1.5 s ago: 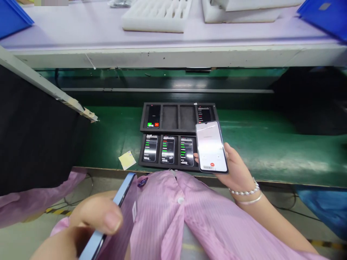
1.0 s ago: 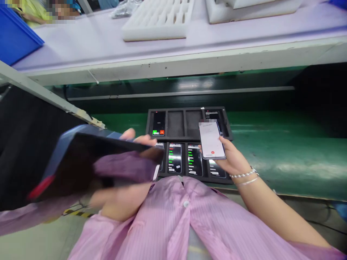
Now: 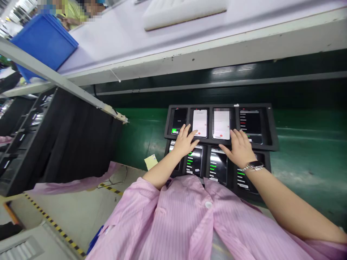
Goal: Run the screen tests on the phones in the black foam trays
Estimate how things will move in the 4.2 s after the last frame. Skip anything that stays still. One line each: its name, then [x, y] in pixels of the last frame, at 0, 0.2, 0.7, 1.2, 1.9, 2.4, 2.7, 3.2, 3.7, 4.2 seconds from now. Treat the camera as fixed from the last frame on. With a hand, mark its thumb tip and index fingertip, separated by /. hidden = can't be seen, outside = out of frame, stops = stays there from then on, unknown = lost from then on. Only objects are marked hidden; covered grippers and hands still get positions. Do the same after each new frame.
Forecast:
left hand: [197, 141]/[196, 131] [199, 143]/[199, 133] [188, 137]/[181, 127] [178, 138]/[173, 130] [196, 141]/[193, 131] [192, 141]/[189, 131] [175, 157]/[173, 148] [172, 163]/[167, 154] [173, 165]/[167, 156] [176, 167]/[169, 156]
right hand: [220, 144]/[228, 130] [217, 147]/[223, 133] [218, 147]/[224, 133] [217, 150]/[223, 134] [213, 147]/[220, 131] [214, 149]/[219, 133] [224, 169]/[229, 154] [239, 190]/[257, 178] [241, 172]/[257, 158] [237, 131]/[248, 124]

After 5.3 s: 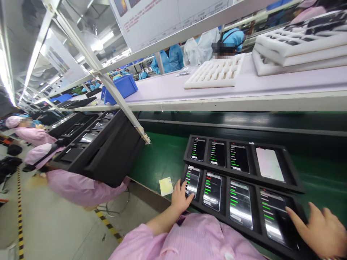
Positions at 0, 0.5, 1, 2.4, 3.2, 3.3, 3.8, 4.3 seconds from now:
left hand: [191, 194]/[185, 182] [189, 194]/[185, 183] [189, 195]/[184, 183] [189, 195]/[183, 182] [204, 212]/[203, 198] [205, 212]/[203, 197] [204, 211]/[204, 197] [184, 197]/[180, 184]
right hand: [287, 209]/[306, 198] [284, 210]/[303, 208] [263, 182]/[273, 176] [261, 191]/[278, 180] [240, 232]/[241, 218] [239, 231]/[240, 216] [234, 227]/[237, 212] [265, 242]/[273, 228]

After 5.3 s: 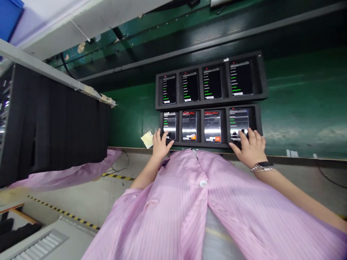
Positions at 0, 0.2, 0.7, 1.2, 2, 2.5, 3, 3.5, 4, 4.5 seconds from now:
yellow sticker sheet: [147, 139] [147, 139] [147, 139] [147, 139] [147, 139] [147, 139] [159, 140] [184, 140] [198, 154] [208, 158]
small white printed sticker: hidden hidden hidden hidden hidden hidden hidden [191, 131] [204, 149] [214, 154]
left hand: [172, 141]/[167, 132] [176, 146]/[173, 136] [176, 146]/[175, 137] [176, 146]/[175, 137] [177, 145]/[174, 137] [161, 133]/[155, 126] unknown
right hand: [231, 144]/[237, 131] [228, 146]/[232, 134] [227, 147]/[231, 137] [228, 147]/[230, 138] [227, 147]/[230, 137] [226, 146]/[229, 138] [225, 145]/[230, 135] [208, 148]/[202, 134] [211, 153]/[203, 144] [218, 154]/[210, 147]

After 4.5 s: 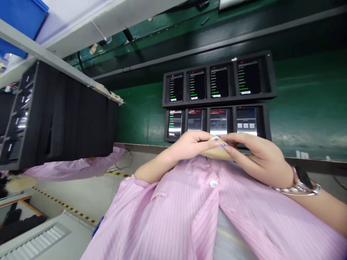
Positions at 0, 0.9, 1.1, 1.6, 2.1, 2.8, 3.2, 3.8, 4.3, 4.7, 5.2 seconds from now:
yellow sticker sheet: [216, 150] [216, 148] [221, 152] [171, 130] [150, 136] stops
small white printed sticker: [223, 145] [219, 145] hidden hidden hidden [250, 134] stops
left hand: [225, 143]/[223, 148] [224, 153]/[218, 160] [222, 154]/[217, 161] [166, 128]/[166, 127] [146, 135]/[145, 134] [195, 133]/[192, 123] [180, 135]/[174, 127] [180, 137]/[175, 129] stops
right hand: [226, 146]/[218, 140] [221, 149]/[220, 147] [225, 148]/[223, 150] [251, 132]/[254, 137] [243, 140]/[247, 135] [212, 130]/[214, 124] [211, 131]/[212, 127] [209, 131]/[210, 125] [210, 130]/[211, 125] [211, 131]/[213, 124] [214, 137]/[217, 124]

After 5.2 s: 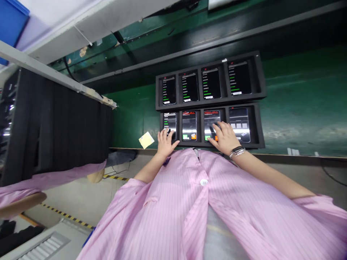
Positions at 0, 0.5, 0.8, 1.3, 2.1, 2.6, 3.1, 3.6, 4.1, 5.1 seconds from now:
left hand: [178, 141]/[172, 131] [178, 142]/[172, 132] [178, 142]/[172, 132] [180, 146]/[173, 133] [180, 145]/[173, 132] [192, 138]/[186, 124] [199, 135]/[194, 125] [197, 138]/[192, 128] [201, 138]/[197, 128] [170, 141]/[164, 133]
right hand: [209, 138]/[211, 125] [208, 138]/[211, 126] [207, 139]/[211, 125] [212, 136]/[229, 118] [205, 138]/[219, 119] [211, 145]/[216, 130] [224, 150]/[226, 138] stops

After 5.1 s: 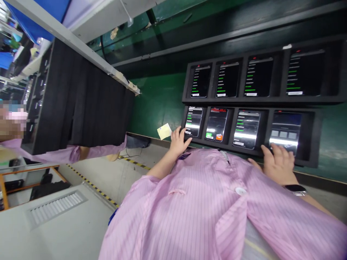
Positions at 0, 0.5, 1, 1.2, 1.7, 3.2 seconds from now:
left hand: [190, 138]/[185, 128] [191, 138]/[187, 128] [192, 140]/[187, 130] [194, 139]/[189, 128] [198, 135]/[190, 122] [195, 133]/[190, 124]
right hand: [252, 159]/[262, 145] [253, 157]/[264, 144] [254, 158]/[263, 143] [253, 158]/[263, 143] [211, 144]/[208, 134] [277, 146]/[300, 134]

